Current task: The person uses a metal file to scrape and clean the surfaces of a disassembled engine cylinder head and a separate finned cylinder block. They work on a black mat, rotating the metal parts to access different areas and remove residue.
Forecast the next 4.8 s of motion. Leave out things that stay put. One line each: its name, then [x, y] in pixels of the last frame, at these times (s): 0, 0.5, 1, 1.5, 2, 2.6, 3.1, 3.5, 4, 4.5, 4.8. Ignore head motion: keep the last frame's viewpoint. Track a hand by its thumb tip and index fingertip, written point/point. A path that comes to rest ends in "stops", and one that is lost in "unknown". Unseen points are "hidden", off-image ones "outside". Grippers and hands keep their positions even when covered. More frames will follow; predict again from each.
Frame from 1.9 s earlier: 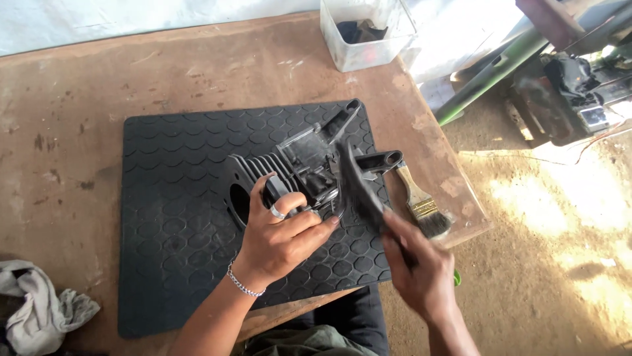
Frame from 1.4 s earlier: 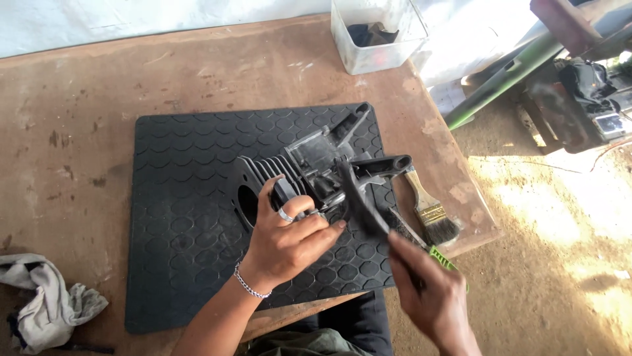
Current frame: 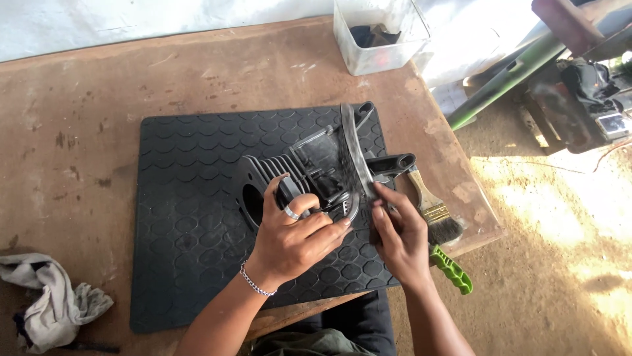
gray finned metal engine block: [312, 175] [313, 175] [312, 174] [311, 173] [314, 175] [312, 178] [313, 176] [321, 185] [321, 189] [318, 184] [320, 183]
dark curved wire brush with red grip: [364, 176] [371, 188] [369, 195] [366, 179] [369, 178] [373, 180] [383, 198] [381, 218] [379, 217] [371, 233] [351, 253]
left hand: [345, 217]/[343, 225] [348, 221]/[344, 224] [347, 222]/[346, 222] [347, 220]/[346, 220] [348, 224]/[347, 224] [345, 227]/[346, 227] [343, 237]/[349, 223] [351, 246]/[339, 211] [344, 226]/[320, 192] [320, 232]/[283, 193] [314, 238]/[288, 201]
right hand: [375, 212]/[374, 186] [379, 225]/[380, 201] [378, 234]/[378, 209] [373, 218]/[374, 194] [375, 220]/[377, 195] [380, 220]/[381, 195] [385, 238]/[392, 212] [385, 257]/[389, 232] [383, 257]/[388, 231] [374, 270]/[381, 246] [356, 286]/[360, 264]

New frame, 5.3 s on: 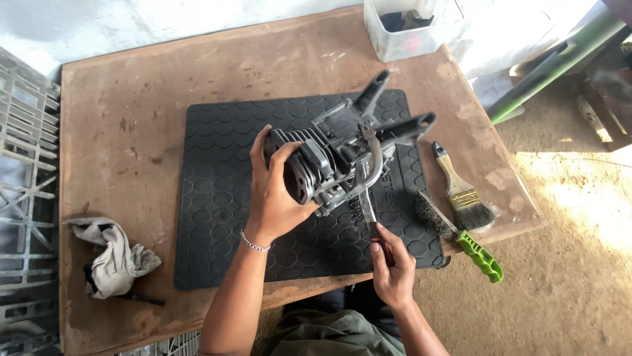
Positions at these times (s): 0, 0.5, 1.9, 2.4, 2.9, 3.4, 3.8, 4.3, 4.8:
gray finned metal engine block: [338, 148] [320, 160] [305, 169] [305, 167] [307, 161] [307, 162] [310, 158] stops
dark curved wire brush with red grip: [369, 217] [369, 221] [357, 221] [341, 211] [336, 221] [332, 220] [338, 227] [346, 239] [340, 225]
left hand: [321, 195]/[298, 144] [301, 190]/[251, 148] [316, 233]/[299, 177] [300, 207]/[295, 184] [295, 198]/[298, 186] [290, 202]/[298, 189] [301, 199]/[307, 185] [297, 200]/[295, 174] [336, 242]/[281, 182]
right hand: [374, 247]/[378, 226] [378, 255]/[379, 234] [368, 264]/[372, 231] [343, 250]/[349, 224] [336, 259]/[345, 236] [321, 256]/[339, 235] [327, 262]/[343, 240] [338, 277]/[350, 253] [354, 260]/[353, 240]

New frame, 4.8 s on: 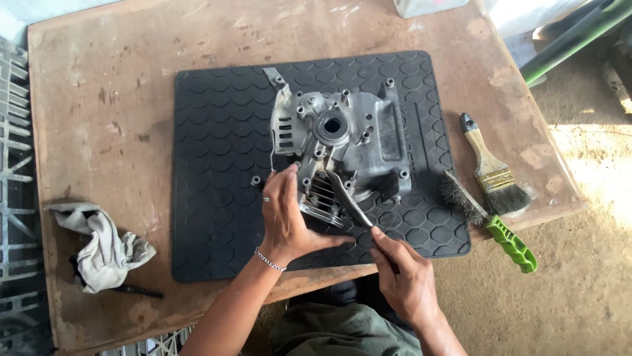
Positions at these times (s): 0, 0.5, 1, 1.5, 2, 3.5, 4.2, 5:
gray finned metal engine block: [331, 146] [337, 148] [340, 146] stops
dark curved wire brush with red grip: [359, 215] [349, 203] [349, 200] [413, 190] [380, 175] [400, 124] [410, 153] [403, 124]
left hand: [357, 235]/[295, 171] [355, 217]/[299, 178] [359, 216]/[301, 175] [347, 188]/[347, 175] [341, 185]/[343, 183] [348, 185]/[346, 183] [347, 179]/[356, 172] [347, 181]/[354, 160]
right hand: [376, 252]/[375, 231] [367, 250]/[367, 222] [369, 248]/[366, 216] [404, 233]/[419, 208] [381, 216]/[391, 190] [408, 162]/[404, 138] [422, 199]/[415, 166] [406, 161]/[406, 135]

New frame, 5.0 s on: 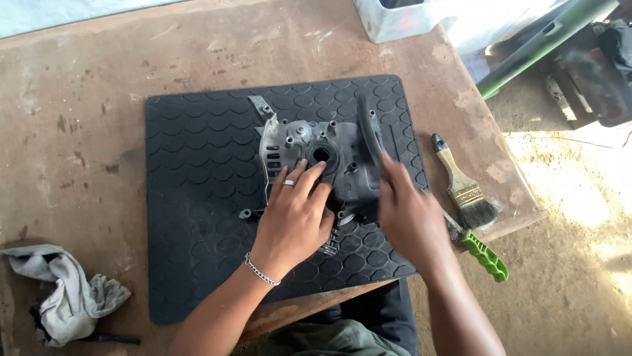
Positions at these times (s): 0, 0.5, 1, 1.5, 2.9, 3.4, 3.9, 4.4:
dark curved wire brush with red grip: [374, 148] [361, 144] [359, 141] [359, 138] [369, 145] [363, 116] [381, 165] [378, 182]
right hand: [380, 186]/[378, 159] [371, 178]/[366, 151] [369, 175]/[365, 154] [374, 172]/[368, 149] [376, 182]/[372, 156] [370, 148]/[368, 123] [399, 201]/[387, 173] [398, 215]/[395, 185]

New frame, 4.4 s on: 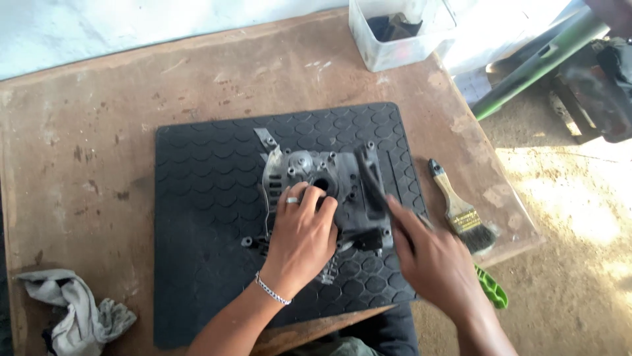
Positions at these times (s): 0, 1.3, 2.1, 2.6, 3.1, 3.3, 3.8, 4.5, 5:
dark curved wire brush with red grip: [379, 198] [367, 178] [368, 155] [367, 153] [368, 156] [378, 206] [375, 196] [371, 199] [378, 208]
left hand: [325, 221]/[329, 211] [331, 222]/[332, 213] [334, 219]/[332, 215] [335, 220]/[333, 214] [335, 219]/[334, 212] [333, 219]/[333, 212] [334, 222]/[335, 212] [338, 223]/[339, 201] [338, 221]/[338, 194]
right hand: [399, 231]/[397, 200] [391, 209]/[385, 187] [385, 183]/[381, 160] [381, 183]/[379, 156] [383, 184]/[381, 160] [401, 242]/[394, 213] [395, 233]/[390, 202] [391, 231]/[385, 208] [398, 244]/[394, 218]

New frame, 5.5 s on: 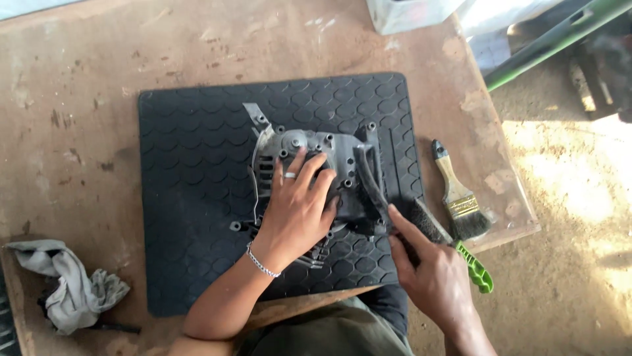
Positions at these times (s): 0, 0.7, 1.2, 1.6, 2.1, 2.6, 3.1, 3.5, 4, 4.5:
dark curved wire brush with red grip: [378, 201] [372, 151] [371, 145] [380, 206] [375, 201] [369, 214] [370, 202] [362, 151] [376, 135] [370, 143]
left hand: [334, 199]/[333, 175] [332, 198]/[331, 175] [332, 195]/[331, 174] [324, 193]/[330, 172] [324, 193]/[331, 173] [323, 195]/[330, 173] stops
right hand: [391, 242]/[387, 209] [381, 188]/[378, 160] [380, 182]/[379, 151] [391, 254]/[390, 217] [390, 247]/[393, 209] [385, 259]/[387, 224] [380, 249]/[376, 210] [385, 188]/[373, 156] [396, 166]/[389, 139] [383, 176]/[380, 147]

